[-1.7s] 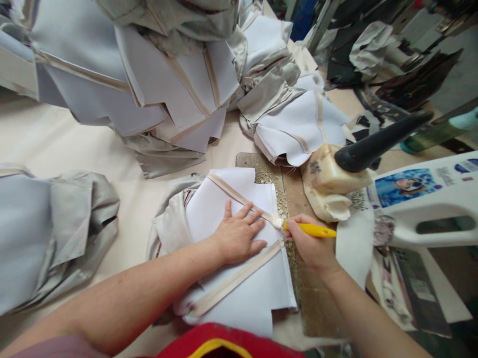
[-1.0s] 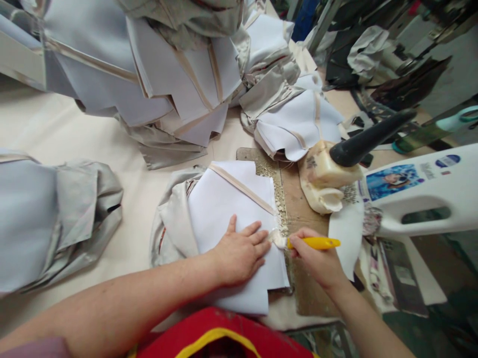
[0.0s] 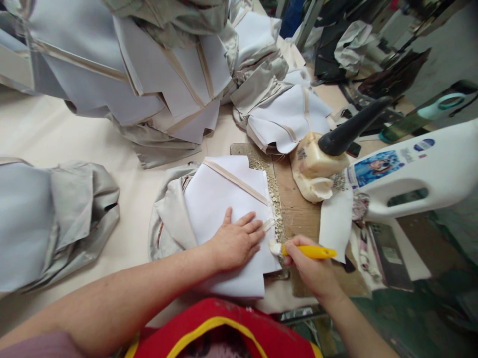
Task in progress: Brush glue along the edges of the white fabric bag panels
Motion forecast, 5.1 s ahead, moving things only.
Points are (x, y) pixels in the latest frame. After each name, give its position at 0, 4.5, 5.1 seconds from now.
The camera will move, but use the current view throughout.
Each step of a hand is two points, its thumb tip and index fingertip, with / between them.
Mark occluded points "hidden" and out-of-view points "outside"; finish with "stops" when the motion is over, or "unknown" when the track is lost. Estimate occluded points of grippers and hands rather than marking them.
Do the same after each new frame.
yellow-handled glue brush: (303, 251) hidden (375, 203)
white bag panel with grey lining: (217, 225) (106, 34) (106, 34)
white bag panel with grey lining: (46, 224) (171, 174) (196, 233)
left hand: (260, 248)/(267, 236) (110, 208)/(138, 211) (207, 183)/(212, 167)

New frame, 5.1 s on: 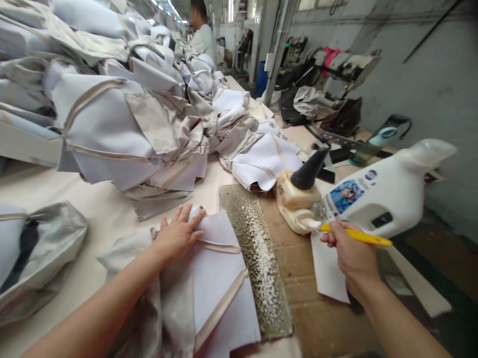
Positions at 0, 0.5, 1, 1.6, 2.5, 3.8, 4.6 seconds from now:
yellow-handled glue brush: (351, 234) (342, 223) (346, 247) (331, 249) (272, 234) (276, 241) (273, 265)
white bag panel with grey lining: (187, 288) (192, 275) (202, 267) (203, 270) (204, 272) (201, 268) (195, 267)
left hand: (200, 231)/(203, 214) (204, 213)/(217, 206) (234, 221)/(232, 200) (233, 214)/(234, 204) (241, 215)/(234, 211) (240, 217)/(236, 208) (244, 302)/(249, 276)
right hand: (328, 222)/(326, 229) (327, 216)/(327, 224) (326, 240)/(325, 243) (318, 243)/(316, 238) (260, 226)/(262, 239) (263, 233)/(263, 239) (262, 257)/(263, 269)

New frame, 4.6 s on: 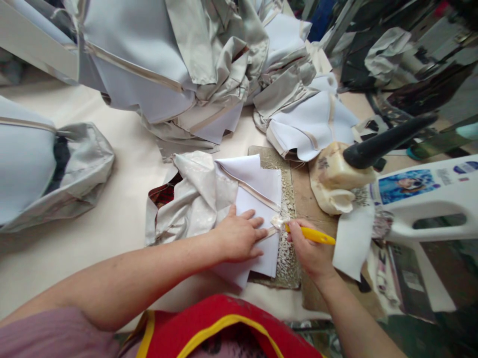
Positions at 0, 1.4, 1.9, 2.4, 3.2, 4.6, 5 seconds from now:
yellow-handled glue brush: (303, 232) (313, 311) (358, 311) (411, 311) (301, 173) (315, 203) (307, 205)
white bag panel with grey lining: (217, 214) (217, 216) (237, 230) (227, 230) (220, 220) stops
left hand: (263, 254)/(270, 235) (221, 273)/(240, 259) (214, 222)/(233, 199) (268, 175)/(267, 168) (273, 211)/(274, 200) stops
right hand: (293, 222)/(288, 232) (296, 291)/(288, 299) unknown

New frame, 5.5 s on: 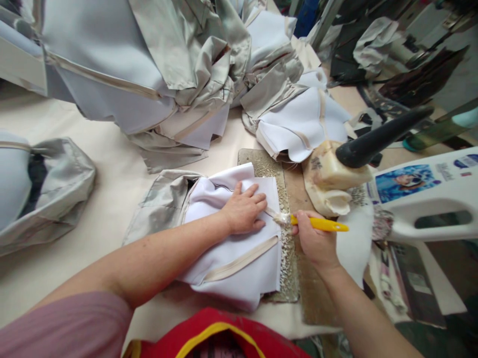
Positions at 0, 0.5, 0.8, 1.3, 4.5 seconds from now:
yellow-handled glue brush: (312, 223) (313, 249) (310, 251) (313, 328) (337, 264)
white bag panel with grey lining: (209, 237) (208, 228) (206, 226) (207, 224) outside
white bag panel with grey lining and black band: (30, 189) (30, 189) (30, 189) (30, 189) (189, 219)
left hand: (264, 225)/(266, 208) (263, 279)/(258, 264) (257, 279)/(256, 266) (256, 279)/(255, 267) (249, 288)/(250, 276)
right hand: (297, 214)/(293, 225) (299, 239)/(292, 244) (299, 241)/(292, 247) (300, 308)/(293, 321) (311, 252)/(304, 242)

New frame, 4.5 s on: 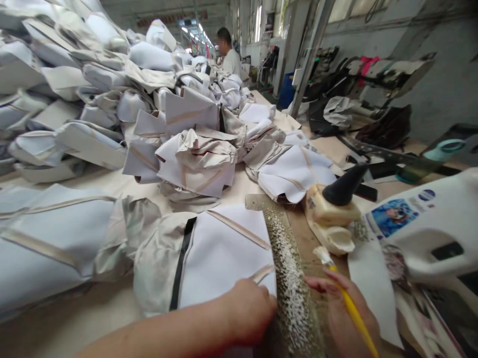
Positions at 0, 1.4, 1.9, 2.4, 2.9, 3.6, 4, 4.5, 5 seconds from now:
yellow-handled glue brush: (347, 300) (314, 238) (297, 229) (300, 232) (293, 217) (306, 243) (311, 246) (319, 257) (314, 260)
white bag panel with grey lining and black band: (209, 261) (232, 273) stops
left hand: (267, 328)/(267, 316) (276, 245)/(274, 230) stops
right hand: (319, 287)/(314, 279) (303, 231)/(297, 237) (287, 221)/(291, 233) (289, 222)/(290, 234) (284, 215)/(284, 224) (294, 235)/(294, 245) (297, 238)/(296, 248) (301, 247)/(299, 257) (302, 253)/(301, 263)

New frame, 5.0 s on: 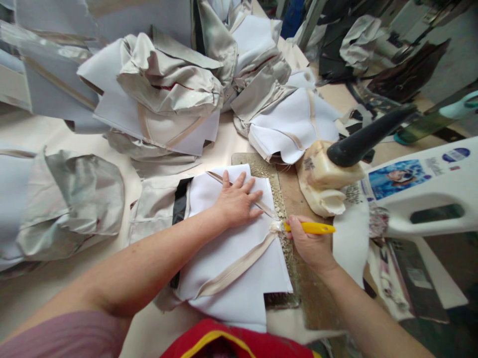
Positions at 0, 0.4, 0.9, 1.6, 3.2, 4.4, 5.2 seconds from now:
yellow-handled glue brush: (302, 227) (304, 240) (306, 250) (312, 299) hidden (285, 170) (290, 187)
white bag panel with grey lining and black band: (213, 241) (209, 238) (208, 237) (205, 238) (221, 263) (210, 249) (210, 253)
left hand: (265, 217)/(264, 197) (262, 282)/(268, 259) (262, 279)/(268, 259) (261, 280)/(267, 263) (263, 214)/(261, 195) (263, 228)/(261, 209) (264, 228)/(262, 210)
right hand: (291, 220)/(287, 228) (292, 235)/(286, 240) (295, 243)/(291, 251) (303, 292)/(298, 299) unknown

